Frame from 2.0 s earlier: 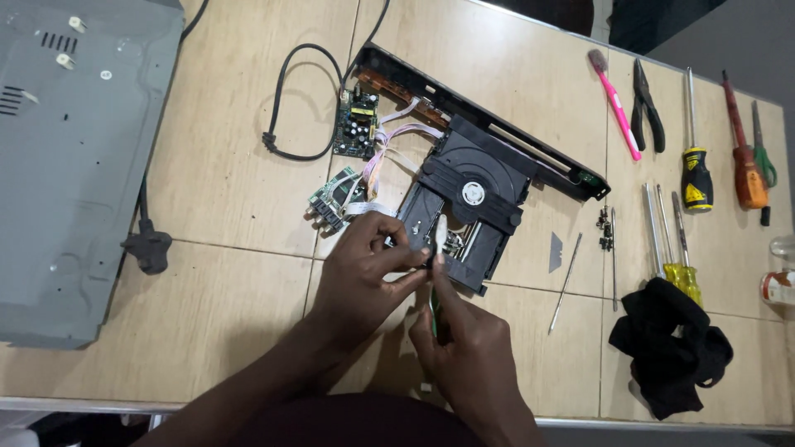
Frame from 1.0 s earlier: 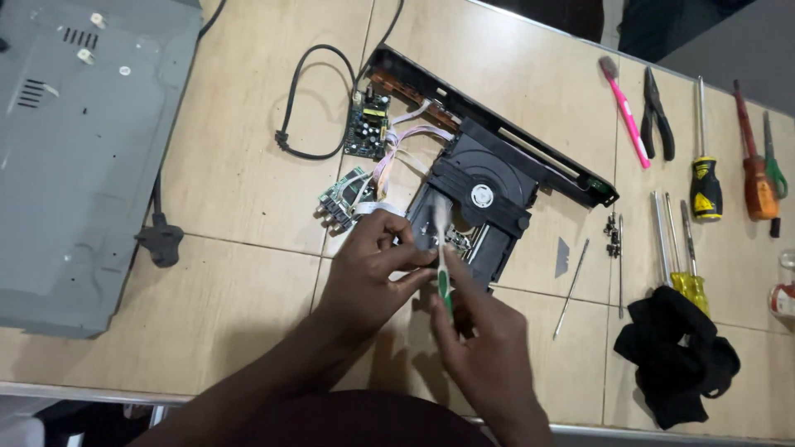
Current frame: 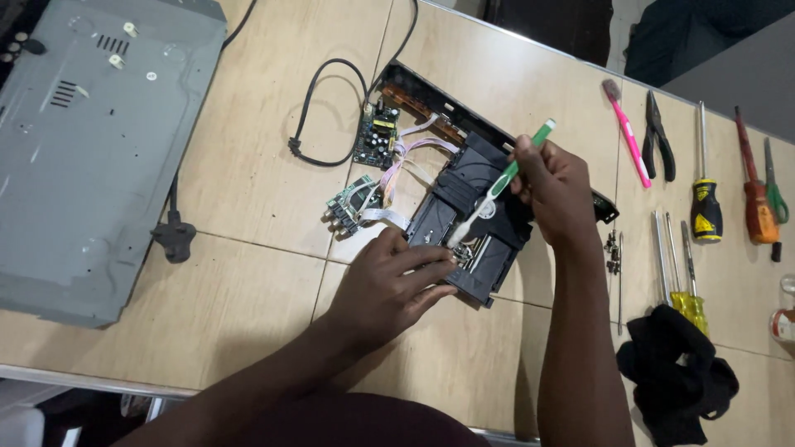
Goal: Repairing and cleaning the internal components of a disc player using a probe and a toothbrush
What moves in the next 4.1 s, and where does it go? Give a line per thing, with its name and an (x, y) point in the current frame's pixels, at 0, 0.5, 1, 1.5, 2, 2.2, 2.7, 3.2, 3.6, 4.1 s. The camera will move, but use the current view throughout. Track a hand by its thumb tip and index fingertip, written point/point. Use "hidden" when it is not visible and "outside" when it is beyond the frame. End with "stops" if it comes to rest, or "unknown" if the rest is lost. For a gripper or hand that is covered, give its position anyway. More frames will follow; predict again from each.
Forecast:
green and white toothbrush: (499, 185) (492, 177) (495, 180) (492, 183) (497, 178) (497, 181) (497, 180) (496, 177) (489, 190) (597, 291)
left hand: (459, 284)/(459, 267) (458, 283)/(456, 270) (457, 286)/(450, 272) (456, 288)/(449, 273) (455, 287)/(449, 272) (456, 287)/(448, 273) (456, 288)/(445, 275) (454, 287)/(447, 272) (454, 289)/(447, 274) (459, 298)/(453, 248)
right hand: (525, 140)/(510, 167) (506, 130)/(500, 162) (508, 128)/(498, 159) (509, 132)/(500, 163) (517, 132)/(504, 160) (515, 134)/(505, 164) (514, 135)/(503, 163) (514, 133)/(500, 160) (508, 141)/(501, 171) (599, 316)/(609, 300)

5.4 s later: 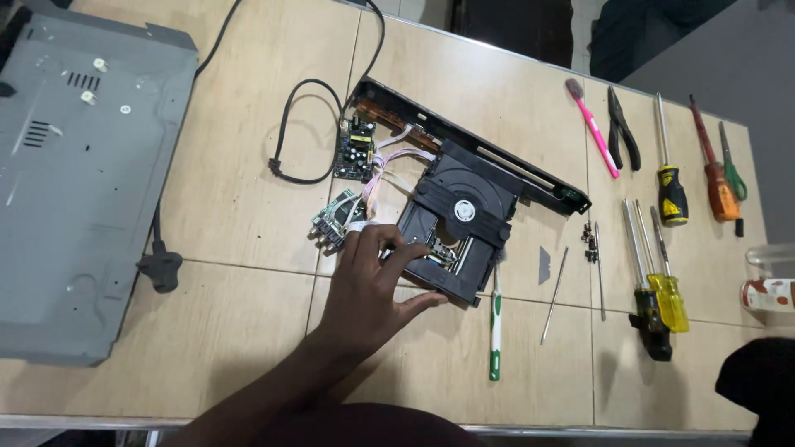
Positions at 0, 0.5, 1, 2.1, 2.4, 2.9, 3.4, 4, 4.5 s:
black cloth: hidden (453, 376) (389, 358) (417, 365) (429, 365) (444, 346) (443, 344) (444, 347) (446, 349)
left hand: (443, 300)/(425, 250) (399, 333)/(390, 342) (386, 284)/(385, 296) (436, 282)/(418, 295) (439, 267)/(429, 249) (432, 250)/(452, 241) (427, 264)/(449, 249) (442, 259)/(450, 251) (441, 259)/(443, 254)

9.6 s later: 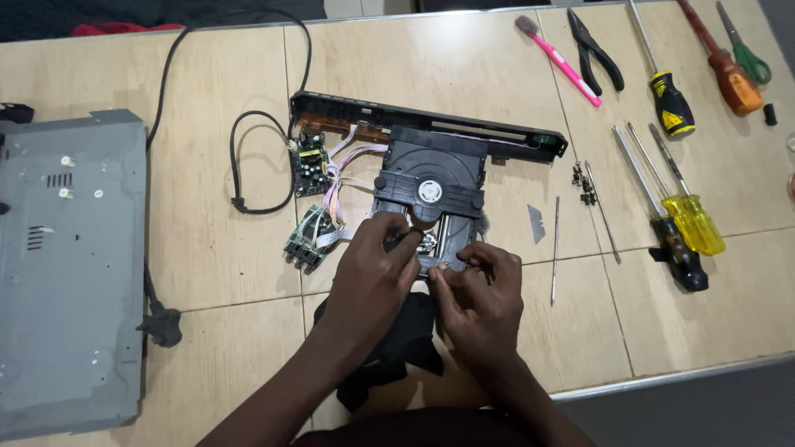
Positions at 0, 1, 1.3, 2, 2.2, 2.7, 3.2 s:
black cloth: (405, 343) (404, 340) (404, 341) (390, 349) (397, 353) hidden hidden
left hand: (409, 252)/(416, 240) (404, 258)/(408, 246) (404, 257)/(410, 243) (391, 286)/(393, 276) (401, 297)/(398, 283) (410, 275)/(405, 257) (431, 286)/(418, 263)
right hand: (436, 268)/(444, 276) (435, 267)/(445, 276) (435, 268)/(442, 274) (392, 390)/(407, 286) (420, 355)/(429, 288) unknown

